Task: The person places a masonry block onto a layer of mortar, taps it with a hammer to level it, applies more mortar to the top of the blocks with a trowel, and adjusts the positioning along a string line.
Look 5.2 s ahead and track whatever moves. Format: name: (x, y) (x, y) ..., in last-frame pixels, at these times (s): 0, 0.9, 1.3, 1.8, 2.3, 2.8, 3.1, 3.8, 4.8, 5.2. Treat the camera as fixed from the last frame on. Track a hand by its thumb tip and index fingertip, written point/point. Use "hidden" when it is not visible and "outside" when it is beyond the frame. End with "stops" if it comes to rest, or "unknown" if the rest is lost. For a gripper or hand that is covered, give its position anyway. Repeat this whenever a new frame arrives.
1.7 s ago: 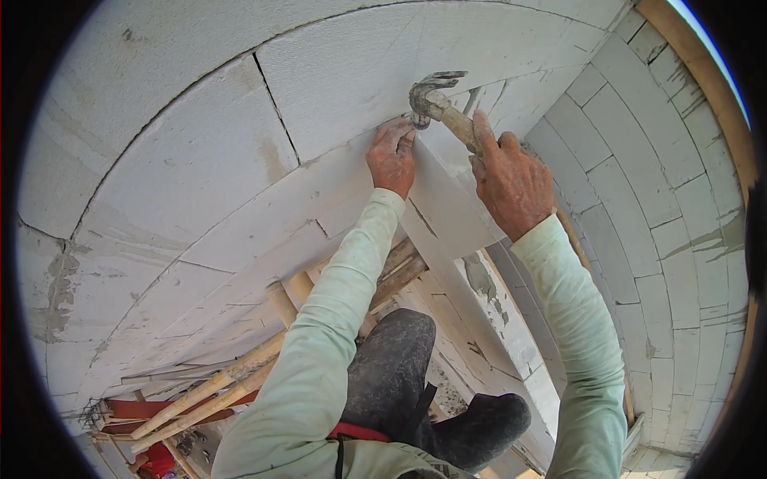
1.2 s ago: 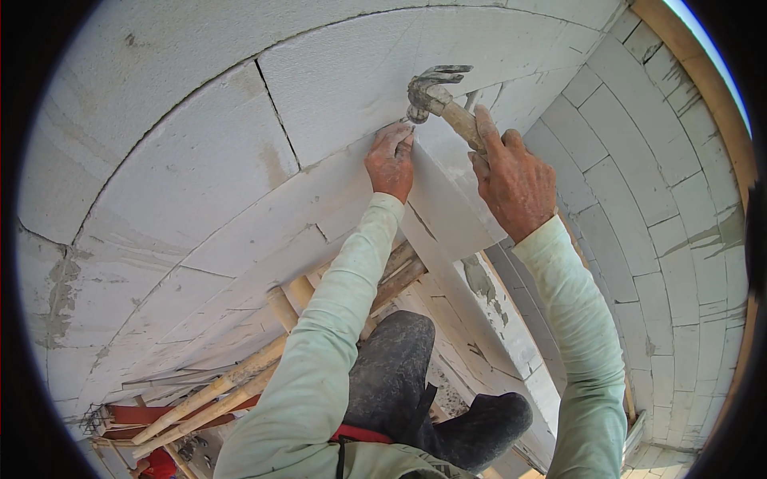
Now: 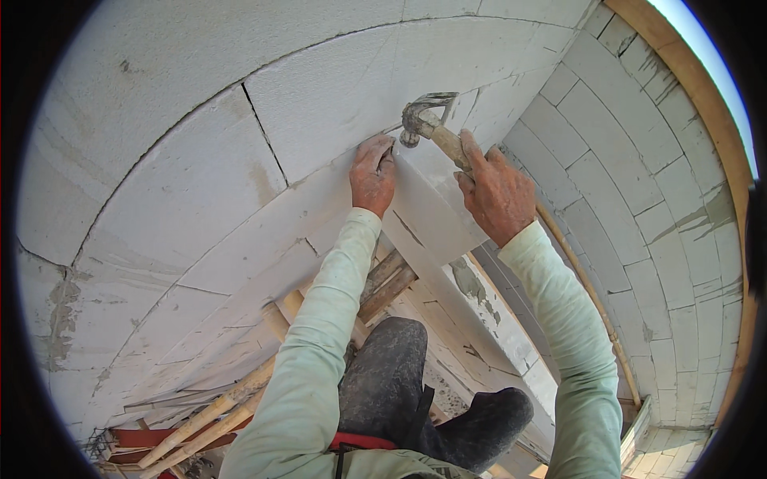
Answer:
claw hammer with wooden handle: (437, 132) (457, 151) (460, 151) (462, 152) (431, 112) (418, 118) (424, 120) (424, 120) (433, 126) (463, 146)
left hand: (389, 151)/(391, 140) (382, 144)/(378, 139) (384, 136)/(380, 132) (390, 132)/(387, 128) (393, 134)/(390, 130) (395, 136)/(392, 131) (396, 135)/(391, 130) (395, 138)/(391, 132) stops
right hand: (469, 176)/(472, 133) (494, 193)/(495, 157) (495, 193)/(496, 159) (496, 193)/(497, 158) (477, 167)/(473, 119) (464, 166)/(456, 118) (468, 164)/(461, 118) (468, 162)/(461, 117) (467, 174)/(470, 127) (483, 194)/(492, 154)

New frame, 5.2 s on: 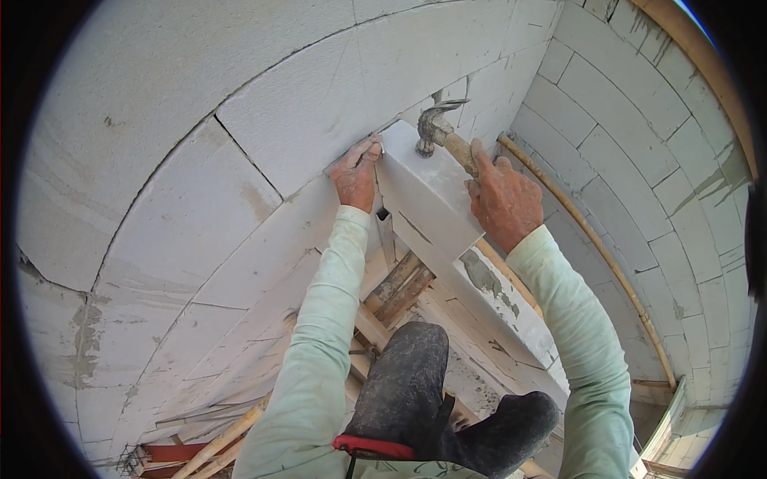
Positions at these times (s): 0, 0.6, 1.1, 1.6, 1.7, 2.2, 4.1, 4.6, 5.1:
claw hammer with wooden handle: (448, 138) (398, 126) (394, 130) (397, 129) (398, 124) (402, 127) (392, 131) (401, 132) (406, 118)
right hand: (477, 185)/(480, 142) (458, 157)/(431, 112) (450, 156)/(421, 116) (446, 157)/(425, 114) (446, 154)/(426, 113) (453, 160)/(431, 117) (443, 163)/(420, 119) (442, 168)/(428, 121) (446, 158)/(434, 108)

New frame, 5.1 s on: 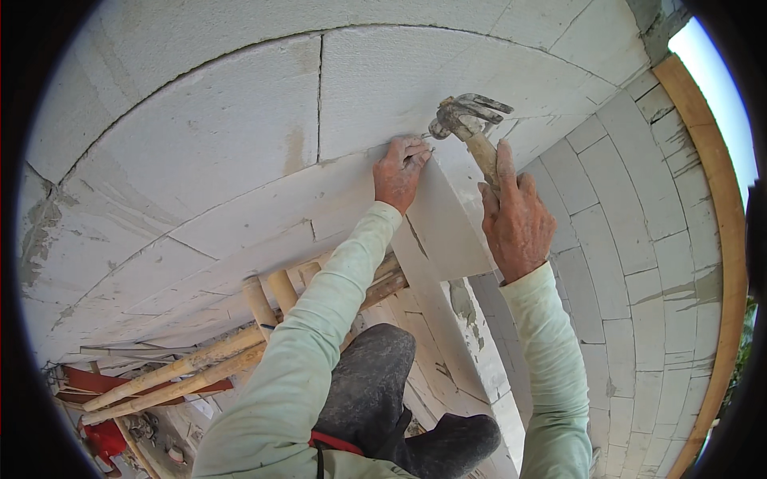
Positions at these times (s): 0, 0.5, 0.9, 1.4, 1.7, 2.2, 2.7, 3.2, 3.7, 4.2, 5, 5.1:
claw hammer with wooden handle: (475, 139) (465, 144) (503, 147) (533, 385) (484, 432) (473, 437) (467, 448) (468, 454) (460, 470) (466, 472) (483, 452) (484, 447)
left hand: (426, 151)/(414, 141) (427, 152)/(415, 142) (425, 151)/(413, 141) (422, 151)/(409, 139) (427, 155)/(407, 133) (454, 187)/(437, 152) (497, 354)/(511, 347) (472, 408)/(475, 394) (481, 384)/(512, 363) (465, 387)/(500, 372) (474, 389)/(502, 372) (474, 390)/(497, 372)
right hand: (492, 189)/(505, 142) (485, 192)/(494, 146) (514, 202)/(534, 155) (505, 400)/(549, 378) (465, 447)/(501, 429) (453, 458)/(491, 442) (444, 467)/(481, 455) (448, 473)/(483, 462) outside/(475, 471) outside/(477, 471) (460, 466)/(480, 455) (461, 462)/(485, 450)

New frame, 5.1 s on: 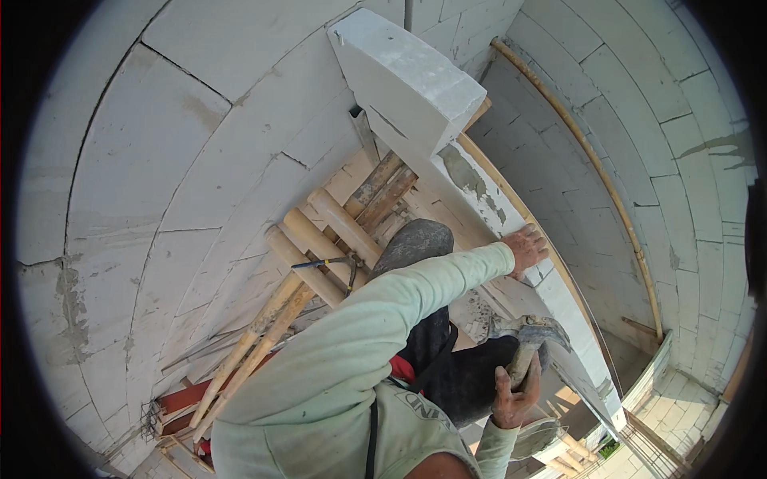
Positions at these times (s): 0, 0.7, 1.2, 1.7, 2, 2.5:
claw hammer with wooden handle: (527, 345) (521, 333) (434, 238) (314, 217) (312, 222) (318, 232)
left hand: (518, 274)/(540, 249) (463, 276)/(483, 265) (182, 125)/(163, 99) (180, 135)/(157, 111) (188, 133)/(158, 109) (182, 142)/(143, 118)
right hand: (502, 367)/(531, 348) (496, 360)/(528, 335) (439, 281)/(460, 243) (334, 231)/(337, 217) (330, 228)/(337, 221) (340, 233)/(342, 230)

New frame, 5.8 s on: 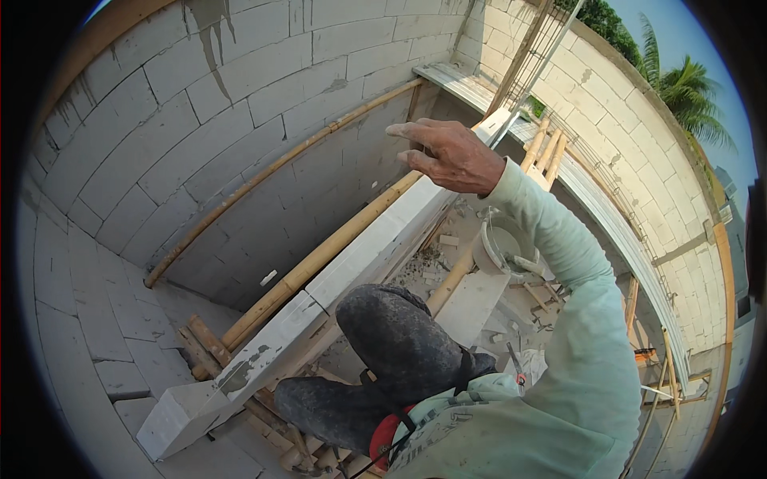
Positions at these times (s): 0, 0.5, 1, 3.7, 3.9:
mortar trowel: (520, 261) (520, 261) (520, 261) (509, 242) (515, 243)
right hand: (406, 150)/(395, 123) (501, 173)/(511, 140) (462, 330)/(463, 321) (521, 269)/(526, 272) (533, 265)/(535, 267)

